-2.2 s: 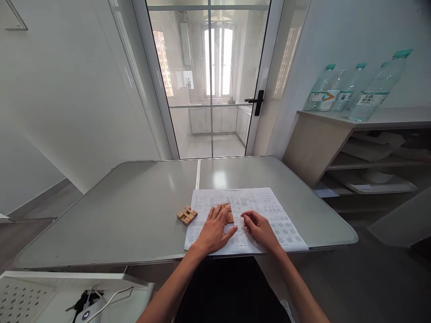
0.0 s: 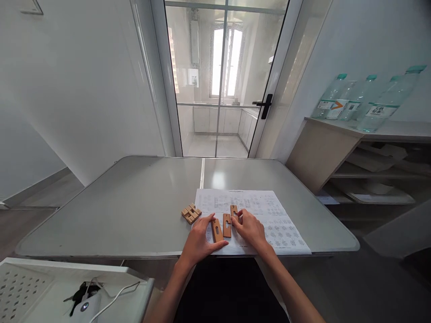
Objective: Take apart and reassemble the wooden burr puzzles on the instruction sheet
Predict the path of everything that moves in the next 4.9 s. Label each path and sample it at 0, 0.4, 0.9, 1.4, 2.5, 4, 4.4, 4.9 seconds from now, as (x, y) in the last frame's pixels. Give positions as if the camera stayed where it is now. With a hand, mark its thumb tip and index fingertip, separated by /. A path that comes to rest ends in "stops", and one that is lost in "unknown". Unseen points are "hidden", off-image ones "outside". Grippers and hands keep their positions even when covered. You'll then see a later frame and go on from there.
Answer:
dark wooden puzzle piece with closed slot: (217, 231) (216, 229) (214, 227) (210, 222) (214, 222) (215, 223) (214, 223) (218, 221)
dark notched wooden puzzle piece: (234, 214) (236, 217) (229, 222) (222, 223) (225, 226) (225, 227) (224, 226) (229, 227)
left hand: (226, 243)/(216, 214) (225, 241)/(215, 213) (222, 235)/(211, 211) (217, 229)/(207, 210) (219, 235)/(213, 212) (219, 238)/(214, 211) (218, 238)/(213, 211) (224, 237)/(218, 209)
right hand: (233, 217)/(238, 218) (235, 220)/(239, 220) (237, 218)/(234, 221) (231, 221)/(229, 225) (231, 222)/(231, 228) stops

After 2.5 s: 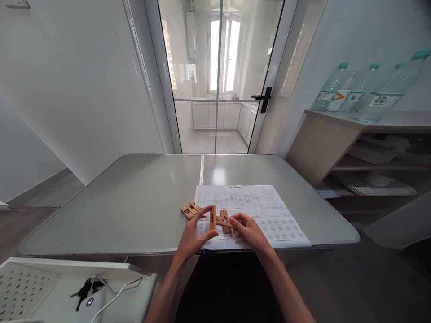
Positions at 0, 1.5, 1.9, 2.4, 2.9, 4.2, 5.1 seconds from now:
dark wooden puzzle piece with closed slot: (213, 218) (213, 219) (213, 219) (217, 217) (225, 214) (226, 224) (242, 210)
dark notched wooden puzzle piece: (224, 222) (224, 222) (223, 222) (228, 223) (231, 218) (219, 222) (238, 207)
left hand: (218, 231)/(212, 208) (218, 234)/(212, 207) (217, 234)/(212, 207) (223, 232)/(217, 205) (233, 230)/(226, 204) (232, 247)/(224, 211) (230, 236)/(224, 207)
right hand: (230, 217)/(230, 224) (231, 218)/(230, 223) (231, 218)/(230, 223) (234, 217)/(233, 223) (238, 214)/(235, 219) (235, 222)/(229, 224) (247, 212)/(245, 209)

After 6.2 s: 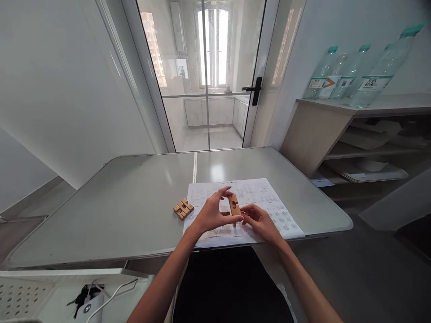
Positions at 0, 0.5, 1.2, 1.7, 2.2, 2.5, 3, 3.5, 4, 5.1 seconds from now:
dark wooden puzzle piece with closed slot: (234, 221) (233, 209) (233, 212) (231, 212) (237, 202) (256, 183) (262, 180) stops
dark notched wooden puzzle piece: (234, 205) (234, 214) (235, 218) (232, 220) (239, 206) (257, 187) (262, 184) stops
dark notched wooden puzzle piece: (227, 214) (228, 215) (229, 216) (228, 216) (236, 203) (255, 184) (263, 181) stops
left hand: (243, 220)/(234, 187) (241, 226)/(237, 191) (241, 231)/(238, 201) (237, 231)/(234, 200) (229, 226)/(223, 201) (226, 222)/(224, 206) (224, 218)/(225, 209) (224, 217)/(226, 210) (198, 212)/(193, 199) (192, 213)/(182, 200)
right hand: (241, 214)/(240, 213) (240, 216)/(240, 214) (241, 216)/(241, 215) (241, 215)/(242, 214) (245, 200)/(247, 200) (262, 183)/(264, 182) unknown

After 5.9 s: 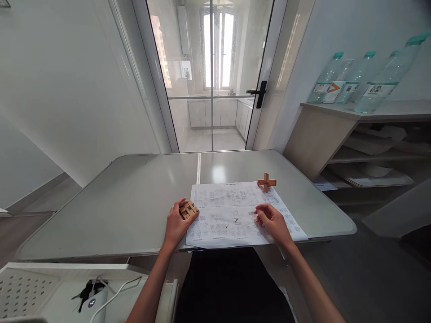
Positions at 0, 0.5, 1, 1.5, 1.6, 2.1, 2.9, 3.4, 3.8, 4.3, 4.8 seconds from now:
light notched wooden puzzle bar: (185, 214) (191, 215) (226, 223) (225, 225) stops
light notched wooden puzzle bar: (189, 210) (196, 211) (231, 221) stops
light notched wooden puzzle bar: (193, 207) (200, 209) (236, 220) (236, 221) (236, 221) (236, 221) (240, 218) (241, 216) (231, 214) (226, 216) (223, 220)
left hand: (197, 212)/(187, 199) (204, 215)/(194, 200) (238, 230)/(232, 208) (236, 237)/(230, 209) (234, 238)/(227, 209) (229, 235)/(224, 213) stops

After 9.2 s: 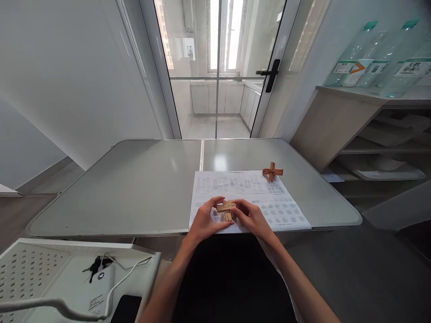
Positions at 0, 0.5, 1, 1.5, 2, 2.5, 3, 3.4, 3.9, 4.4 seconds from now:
light notched wooden puzzle bar: (227, 214) (222, 206) (220, 204) (219, 203) (221, 206) (222, 209) (223, 211) (221, 208) stops
light notched wooden puzzle bar: (232, 211) (232, 211) (232, 210) (241, 200) (234, 204) (229, 207) (230, 210) (228, 205) (222, 204) (225, 202)
light notched wooden puzzle bar: (226, 206) (222, 203) (218, 199) (219, 199) (220, 203) (220, 205) (221, 207) (219, 203) stops
left hand: (233, 224)/(225, 199) (230, 215)/(220, 194) (227, 212)/(215, 192) (227, 212)/(216, 192) (228, 213)/(218, 193) (229, 217)/(220, 196) (230, 220)/(223, 198) (230, 216)/(220, 196) stops
right hand: (233, 208)/(230, 206) (235, 206)/(233, 200) (231, 219)/(232, 202) (240, 203)/(237, 195) (232, 219)/(232, 194) (232, 215)/(228, 199) (236, 215)/(226, 200) (229, 216)/(225, 193) (231, 212)/(220, 196) (230, 209)/(224, 193)

